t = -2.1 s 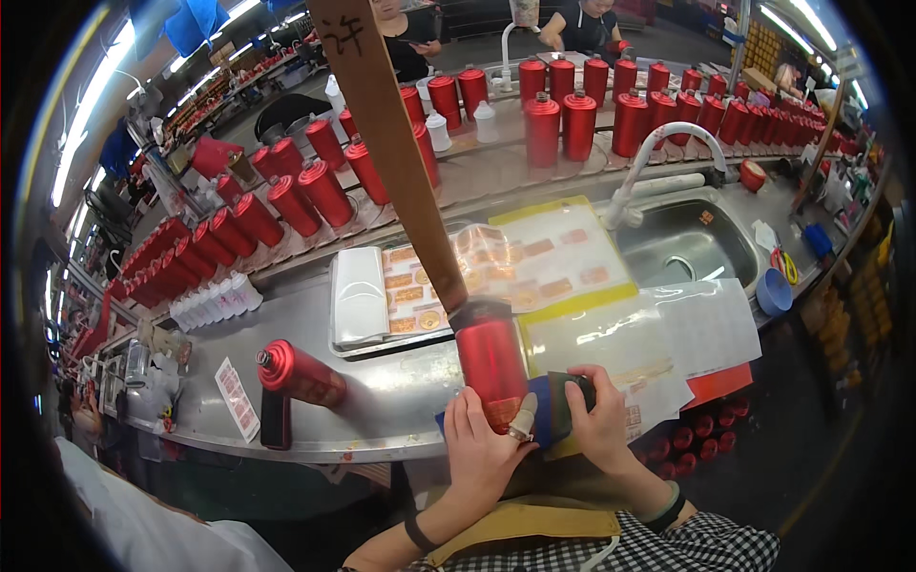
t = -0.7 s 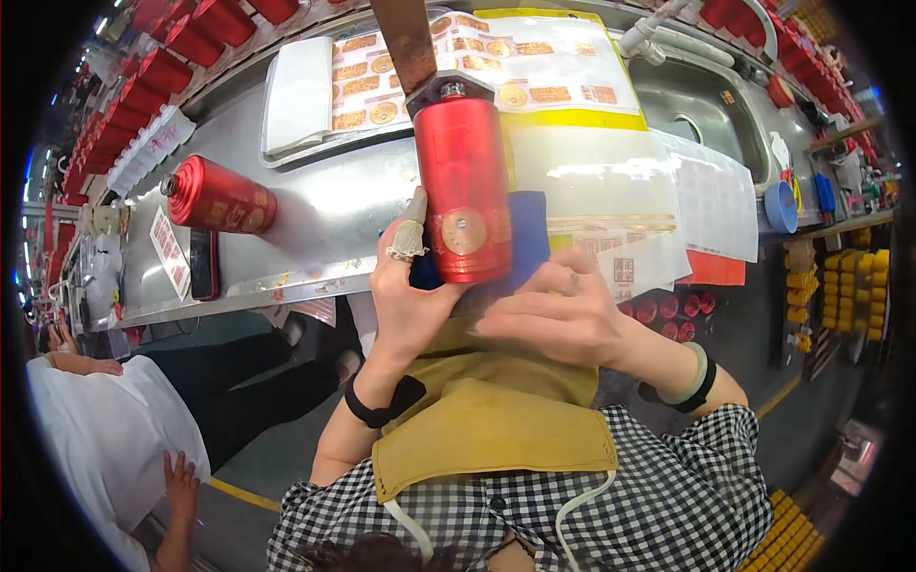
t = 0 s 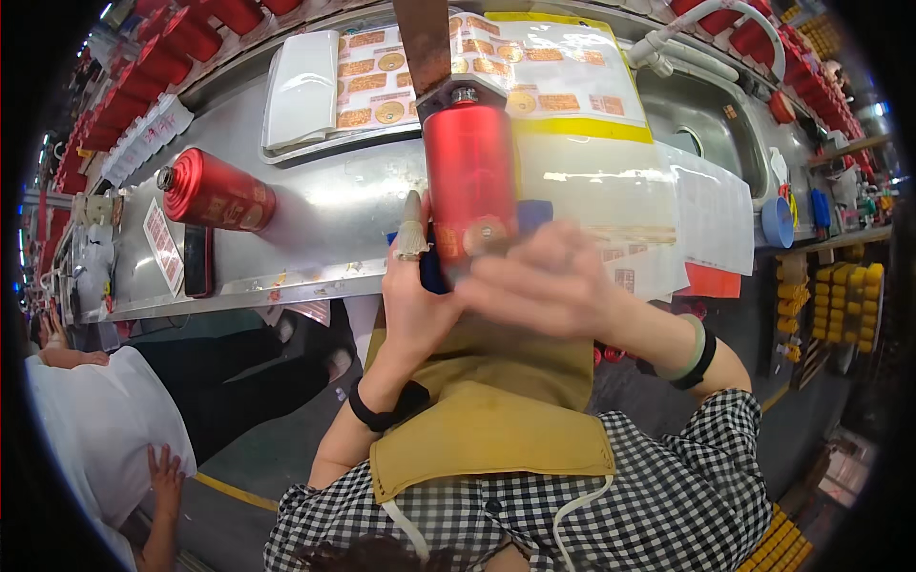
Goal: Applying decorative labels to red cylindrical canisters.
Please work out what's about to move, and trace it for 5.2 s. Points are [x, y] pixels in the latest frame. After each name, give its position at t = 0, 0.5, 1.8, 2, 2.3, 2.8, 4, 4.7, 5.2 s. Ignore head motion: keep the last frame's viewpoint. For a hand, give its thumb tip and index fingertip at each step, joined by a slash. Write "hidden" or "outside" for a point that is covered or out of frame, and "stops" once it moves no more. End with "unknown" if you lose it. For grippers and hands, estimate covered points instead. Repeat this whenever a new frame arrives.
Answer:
red canister with gold label: [469, 186] [473, 191] [474, 194] [476, 190] [473, 190] [472, 193] [469, 194] [438, 193] [420, 178]
dark flat squeegee: [465, 272] [575, 168] [494, 233] [487, 242] [478, 255] [501, 176] [549, 174] [489, 191] [433, 254]
left hand: [481, 272]/[425, 200] [472, 278]/[463, 221] [470, 274]/[428, 205] [475, 279]/[433, 207] [478, 275]/[433, 207] [481, 269]/[426, 197] [464, 278]/[450, 223] [455, 274]/[405, 231] [425, 264]/[395, 224]
right hand: [502, 292]/[484, 285] [578, 177]/[583, 158] [525, 258]/[506, 241] [516, 275]/[495, 262] [498, 257]/[489, 235] [528, 191]/[513, 175] [547, 187]/[551, 162] [484, 210]/[501, 201] [461, 282]/[462, 277]

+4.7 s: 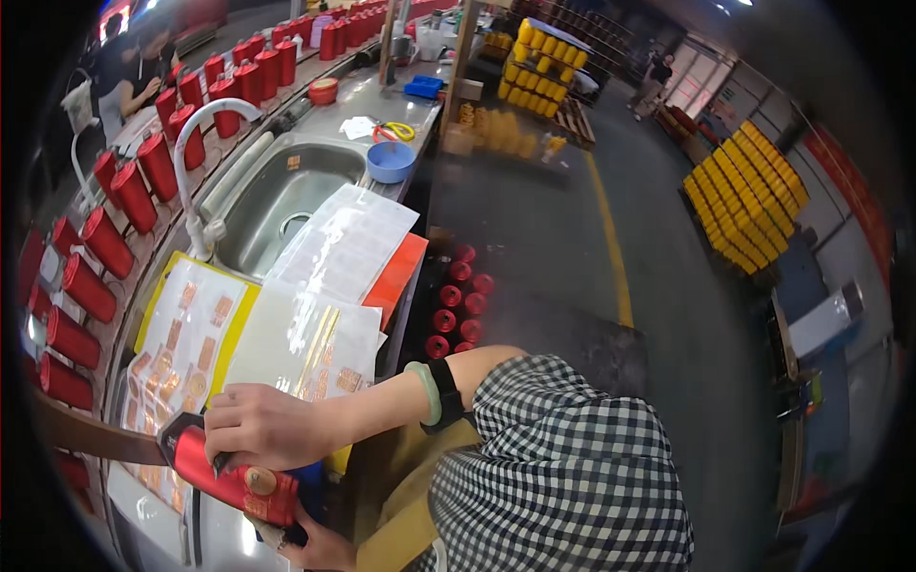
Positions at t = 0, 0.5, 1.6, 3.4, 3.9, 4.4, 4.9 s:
red canister with gold label: [233, 473] [222, 476] [239, 455] stops
dark flat squeegee: [222, 460] [254, 511] [224, 457] [294, 433] [324, 434] [307, 438] [313, 430]
left hand: [297, 493]/[254, 508] [286, 506]/[250, 510] [303, 489]/[248, 494] [306, 493]/[263, 494] [299, 494]/[289, 476] [295, 495]/[278, 485] [305, 479]/[291, 463]
right hand: [236, 467]/[227, 460] [282, 504]/[277, 502] [232, 437]/[222, 441] [297, 437]/[280, 421] [314, 425]/[305, 418] [294, 451]/[288, 432] [299, 448]/[298, 432]

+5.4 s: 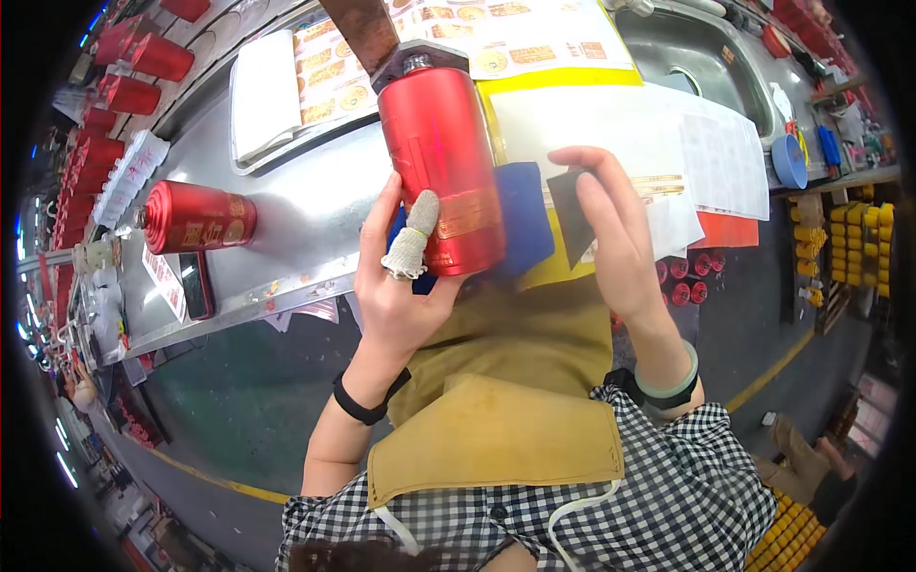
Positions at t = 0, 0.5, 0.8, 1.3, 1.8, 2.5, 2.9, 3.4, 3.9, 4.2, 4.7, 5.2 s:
dark flat squeegee: [571, 212] [557, 152] [544, 132] [490, 153] [554, 187] [628, 235] [663, 224] [696, 214] [721, 206] [694, 204] [620, 179] [571, 161]
left hand: [455, 252]/[434, 197] [472, 262]/[483, 194] [465, 233]/[482, 195] [465, 252]/[396, 182] [468, 266]/[422, 221] [438, 261]/[401, 209] [441, 254]/[389, 204] [435, 253]/[385, 205] [441, 254]/[400, 200] [443, 254]/[401, 199] [453, 254]/[406, 200] [452, 253]/[401, 196]
right hand: [587, 179]/[557, 163] [575, 144]/[561, 107] [561, 144]/[552, 108] [533, 162]/[514, 148] [504, 301]/[473, 295] [597, 231]/[611, 204] [762, 220]/[769, 212] [754, 228]/[757, 221] [698, 191]/[704, 189] [666, 191]/[671, 188] [594, 184]/[610, 187] [555, 182]/[572, 170]

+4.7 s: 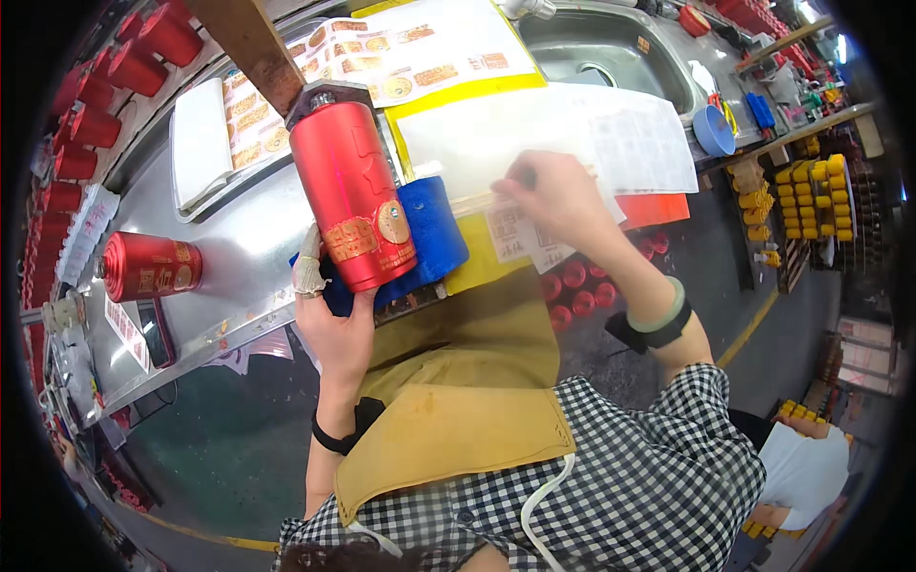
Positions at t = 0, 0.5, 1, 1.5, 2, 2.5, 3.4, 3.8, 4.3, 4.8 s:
red canister with gold label: [352, 193] [341, 192] [330, 210] stops
dark flat squeegee: [524, 177] [477, 169] [521, 153] [577, 146] hidden hidden hidden [351, 320] [389, 343] [282, 403]
gold-striped decal sheet: hidden hidden hidden hidden [221, 315] [218, 312] [243, 374] [284, 432] [287, 402] [278, 432]
left hand: [371, 273]/[320, 229] [370, 272]/[315, 226] [343, 338]/[305, 317] [235, 353]/[239, 341] [228, 318]/[230, 318] [221, 321]/[220, 318] [261, 392]/[258, 392] [279, 473]/[273, 466] [237, 415]/[225, 397] [280, 482]/[275, 479]
right hand: [498, 187]/[516, 186] [464, 191]/[480, 177] [494, 161]/[506, 154] [539, 143]/[550, 139] [538, 154]/[561, 140] [524, 151]/[546, 142] [433, 209]/[456, 202] [334, 323]/[324, 312] [348, 347]/[315, 321] [282, 420]/[265, 404]

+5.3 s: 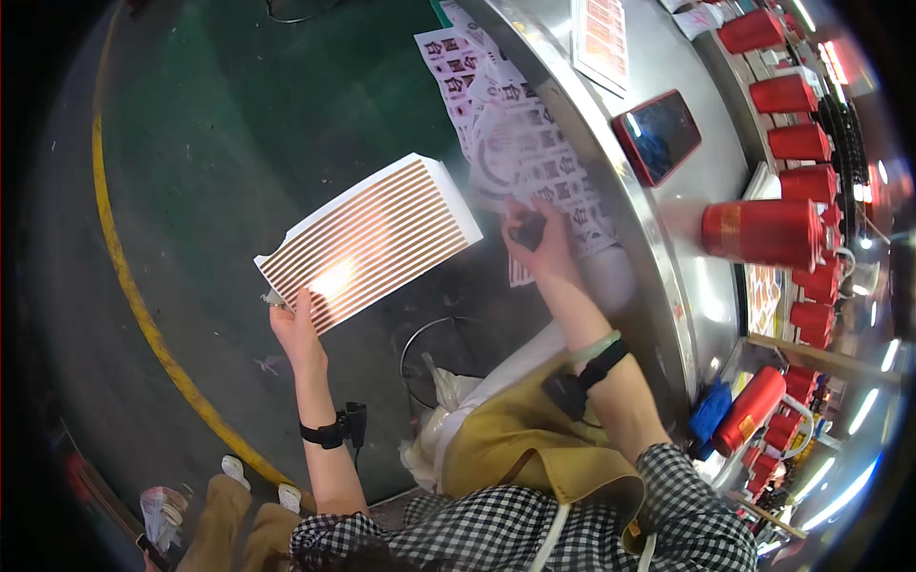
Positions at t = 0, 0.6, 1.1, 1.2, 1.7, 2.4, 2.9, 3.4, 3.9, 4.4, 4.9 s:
dark flat squeegee: [528, 230] [551, 221] [576, 206] [579, 207] [545, 226] [538, 345] [673, 421] [678, 436] [675, 436] [666, 431] [658, 447]
gold-striped decal sheet: [369, 240] [378, 241] [431, 190] [450, 182] [425, 125] hidden hidden hidden hidden hidden [485, 151]
decal sheet with printed characters: [555, 174] [541, 130] [544, 125] [548, 126] [530, 137] hidden hidden hidden hidden hidden [548, 181]
left hand: [302, 290]/[297, 280] [312, 284]/[305, 275] [400, 209]/[392, 209] [426, 195]/[416, 194] [471, 107]/[441, 106] [877, 210]/[883, 201] unknown
right hand: [537, 197]/[530, 201] [565, 181]/[541, 175] [582, 174]/[560, 155] [585, 176]/[564, 157] [540, 194]/[517, 189] [518, 360]/[506, 329] [666, 418]/[663, 400] [676, 432]/[676, 414] [673, 432]/[675, 414] [660, 427]/[663, 407] [636, 441]/[636, 423]

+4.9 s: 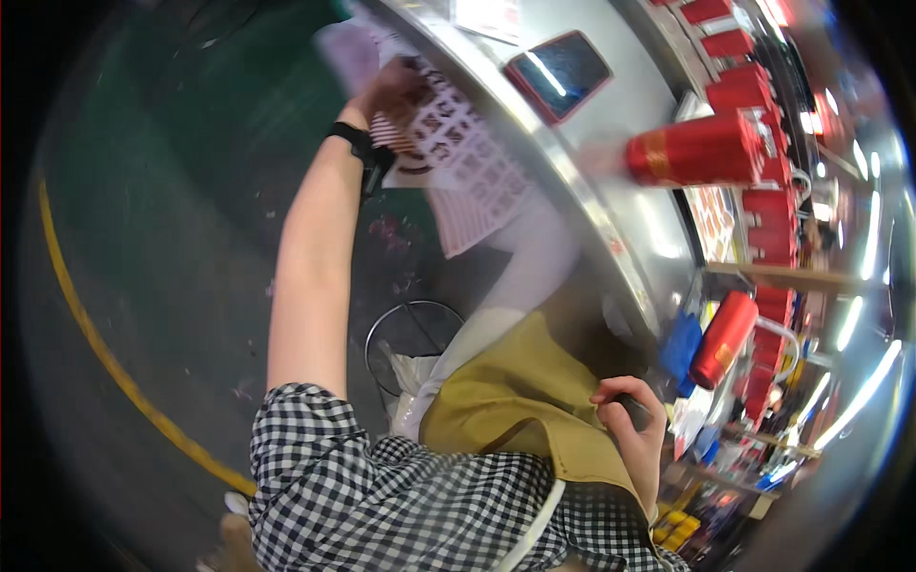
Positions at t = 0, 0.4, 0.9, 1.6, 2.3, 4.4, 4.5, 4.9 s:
dark flat squeegee: [633, 410] [665, 357] [614, 356] [623, 380] [616, 407] [598, 366] stops
stack of gold-striped decal sheets: [464, 223] [464, 223] [464, 223] [464, 223] hidden [529, 336] stops
decal sheet with printed characters: [465, 150] [486, 154] [459, 129] [508, 147] hidden hidden hidden hidden
left hand: [418, 87]/[419, 80] [441, 127]/[421, 111] [396, 115]/[398, 96] [456, 71]/[441, 71] [550, 154]/[549, 138] [526, 463]/[531, 407] [524, 463]/[529, 408] [516, 458]/[520, 403]
right hand: [607, 408]/[602, 389] [635, 345]/[632, 322] [587, 349]/[581, 331] [596, 374]/[592, 356] [599, 399]/[592, 384] [576, 366]/[562, 365] stops

